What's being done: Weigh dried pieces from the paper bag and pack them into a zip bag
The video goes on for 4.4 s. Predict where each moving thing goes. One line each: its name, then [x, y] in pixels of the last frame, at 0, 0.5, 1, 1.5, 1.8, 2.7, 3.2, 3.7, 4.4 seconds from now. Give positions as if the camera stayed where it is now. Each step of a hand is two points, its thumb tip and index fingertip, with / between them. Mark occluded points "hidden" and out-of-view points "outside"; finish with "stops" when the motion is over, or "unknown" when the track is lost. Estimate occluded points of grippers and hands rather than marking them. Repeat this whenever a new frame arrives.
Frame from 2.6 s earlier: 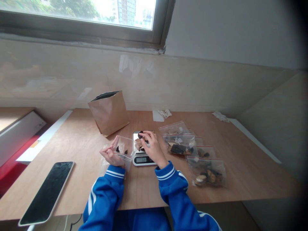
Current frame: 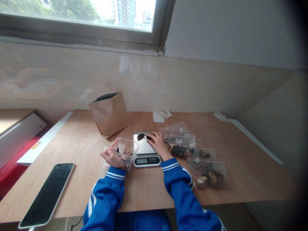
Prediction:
clear zip bag with red seal: [123, 153] [123, 154] [123, 155] [122, 152] [121, 152] [120, 152] [120, 153] [127, 155] [140, 156]
handful of brown dried pieces: [150, 138] [138, 141] hidden hidden hidden hidden hidden hidden hidden
right hand: [148, 138]/[145, 136] [142, 135]/[139, 133] [122, 142]/[120, 142] [132, 157]/[131, 146] [133, 152]/[130, 149] [140, 136]/[138, 135] [137, 139]/[133, 137] [141, 153]/[136, 143] [164, 157]/[152, 144]

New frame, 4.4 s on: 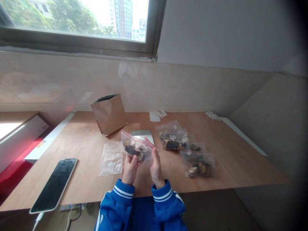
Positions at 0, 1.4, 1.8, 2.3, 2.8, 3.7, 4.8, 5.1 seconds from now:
clear zip bag with red seal: [137, 148] [142, 161] [143, 161] [143, 161] [144, 161] [143, 162] stops
left hand: [134, 154]/[133, 145] [129, 153]/[129, 151] [129, 153]/[128, 152] [129, 154]/[129, 153] [132, 155]/[132, 154] [133, 156]/[133, 155] [135, 157]/[134, 156] [134, 159]/[134, 158]
right hand: [157, 148]/[147, 138] [159, 153]/[154, 154] [160, 152]/[158, 151] [161, 152]/[158, 152] [160, 153]/[159, 152] [156, 153]/[154, 154] [153, 155]/[151, 154] [154, 156]/[153, 155]

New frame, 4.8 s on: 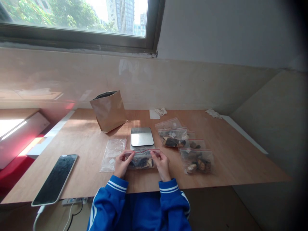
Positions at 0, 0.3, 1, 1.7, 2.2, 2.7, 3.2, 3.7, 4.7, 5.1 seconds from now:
clear zip bag with red seal: [142, 160] [142, 161] [142, 163] [142, 165] [142, 164] [141, 164] [142, 164] [144, 163] [153, 163] [174, 144]
left hand: [134, 154]/[133, 153] [133, 156]/[133, 154] [135, 158]/[136, 157] [138, 160]/[138, 160] [138, 158]/[139, 158] [138, 158]/[138, 157] [141, 159]/[141, 158] [143, 157]/[143, 156] [132, 148]/[144, 155] [105, 145]/[116, 144]
right hand: [152, 152]/[150, 151] [153, 153]/[152, 152] [149, 156]/[148, 155] [145, 160]/[144, 159] [146, 158]/[144, 155] [146, 157]/[146, 158] [145, 159]/[144, 160] [146, 156]/[146, 158] [174, 150]/[162, 156] [183, 131]/[193, 125]

